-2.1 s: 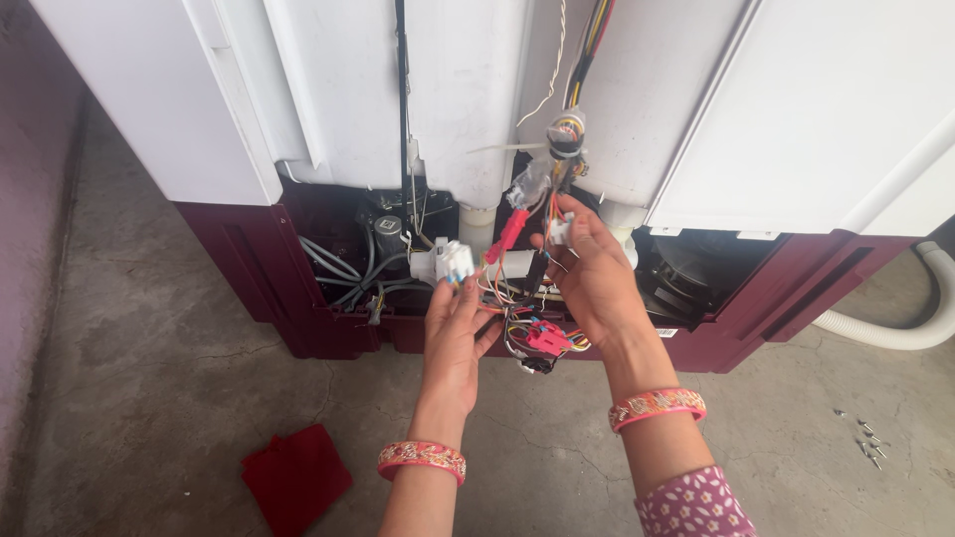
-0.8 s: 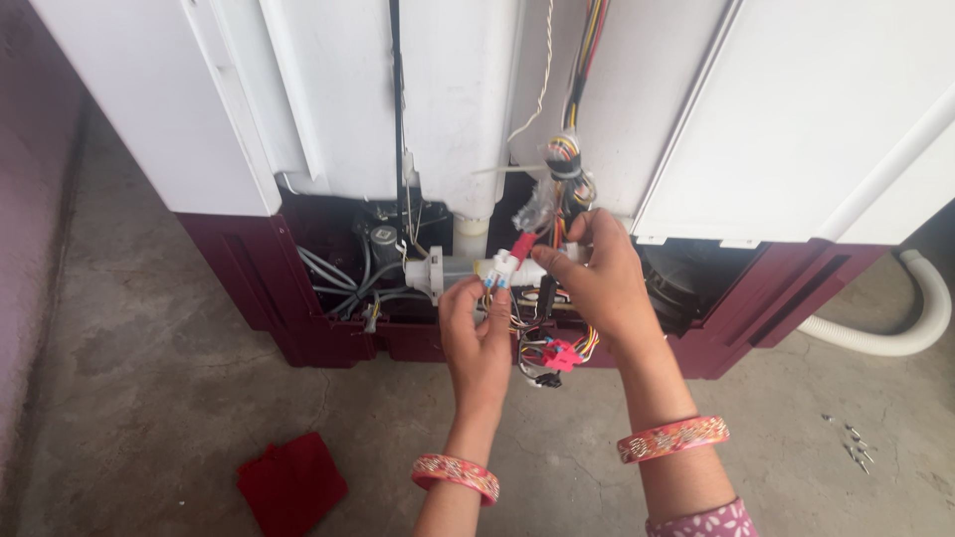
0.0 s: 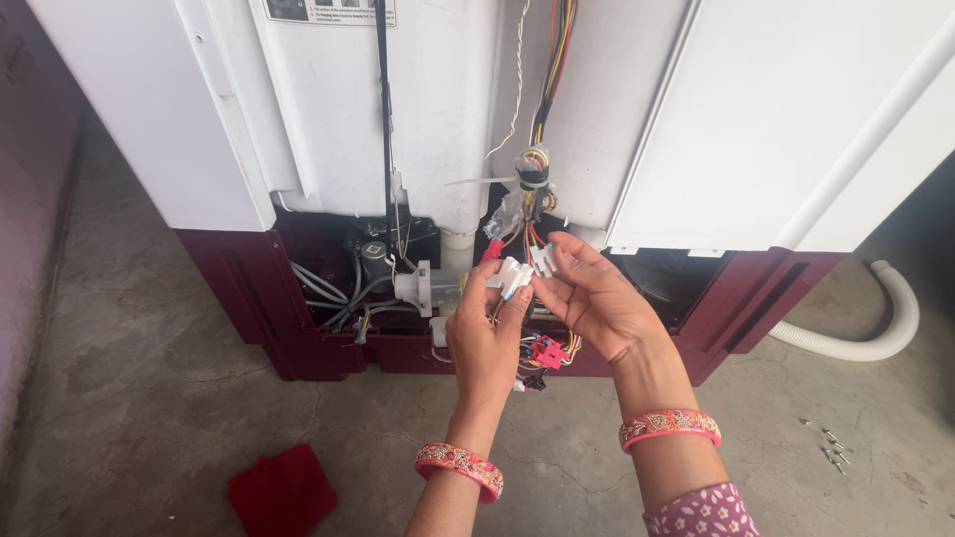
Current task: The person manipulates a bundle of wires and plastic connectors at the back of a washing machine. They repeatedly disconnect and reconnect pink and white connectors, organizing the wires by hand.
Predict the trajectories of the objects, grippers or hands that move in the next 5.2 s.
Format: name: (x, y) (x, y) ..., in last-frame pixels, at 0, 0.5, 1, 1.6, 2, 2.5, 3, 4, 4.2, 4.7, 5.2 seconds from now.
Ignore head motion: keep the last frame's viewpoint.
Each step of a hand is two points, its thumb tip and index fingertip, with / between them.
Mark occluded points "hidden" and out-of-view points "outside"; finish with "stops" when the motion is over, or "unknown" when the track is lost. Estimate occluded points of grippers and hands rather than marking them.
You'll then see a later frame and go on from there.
large white wire connector: (512, 277) (496, 283) (478, 290) (462, 281) (476, 265) (490, 262) (467, 249) (467, 267) (461, 266) (450, 269) (452, 267)
small white wire connector: (543, 260) (535, 257) (491, 255) (474, 254) (492, 246) (504, 245) (491, 239) (486, 241) (480, 240) (468, 244) (471, 240)
left hand: (526, 288)/(505, 267) (508, 290)/(491, 268) (487, 299)/(471, 276) (470, 288)/(451, 263) (492, 278)/(483, 252) (499, 284)/(489, 266) (477, 266)/(479, 246) (480, 276)/(461, 255) (476, 279)/(457, 254) (469, 278)/(451, 258) (466, 276)/(444, 250)
right hand: (562, 249)/(551, 240) (561, 239)/(533, 232) (482, 255)/(488, 246) (473, 252)/(477, 243) (490, 232)/(490, 232) (498, 223)/(502, 235) (507, 229)/(508, 229) (503, 241)/(509, 238) (497, 243)/(505, 239) (481, 248)/(490, 243) (480, 244)/(483, 224)

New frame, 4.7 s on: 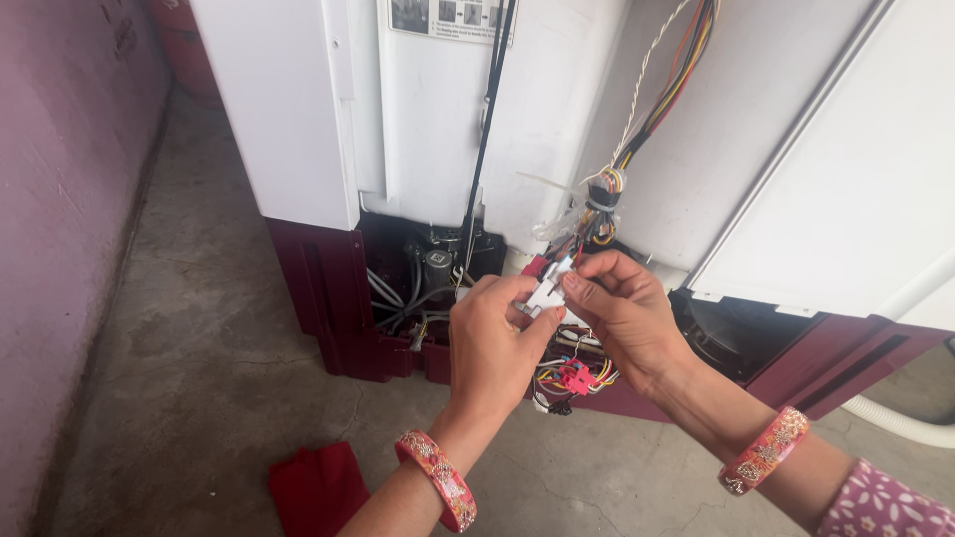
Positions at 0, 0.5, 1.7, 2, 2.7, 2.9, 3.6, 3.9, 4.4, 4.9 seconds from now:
large white wire connector: (540, 298) (541, 296) (522, 293) (523, 288) (522, 290) (520, 289) (521, 295) (520, 298) (528, 295) (529, 294)
small white wire connector: (558, 273) (560, 268) (537, 270) (545, 270) (541, 273) (540, 274) (539, 280) (537, 285) (555, 274) (549, 273)
left hand: (560, 311)/(542, 287) (556, 308)/(534, 277) (534, 306)/(522, 270) (534, 303)/(523, 265) (531, 306)/(521, 265) (527, 304)/(515, 267) (525, 309)/(519, 275) (529, 310)/(520, 276) (533, 310)/(520, 287) (513, 292)/(535, 296)
right hand: (572, 279)/(582, 275) (571, 275)/(573, 253) (549, 261)/(538, 254) (549, 257)/(545, 249) (553, 297)/(538, 255) (550, 290)/(537, 253) (552, 300)/(538, 263) (548, 305)/(536, 270) (564, 293)/(552, 256) (551, 292)/(547, 263)

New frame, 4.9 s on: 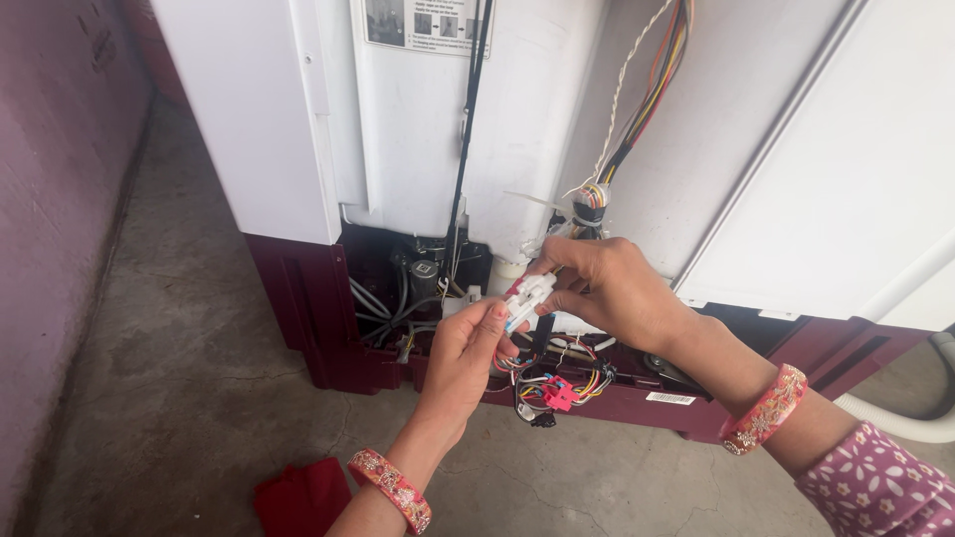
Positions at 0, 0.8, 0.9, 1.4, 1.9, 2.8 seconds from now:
left hand: (503, 305)/(526, 307) (514, 298)/(522, 297) (516, 299)/(521, 298) (525, 302)/(529, 304) (532, 317)/(525, 297) (542, 322)/(531, 308)
right hand: (541, 303)/(537, 274) (555, 295)/(547, 280) (551, 294)/(548, 279) (557, 299)/(555, 290) (562, 298)/(557, 280) (565, 304)/(582, 303)

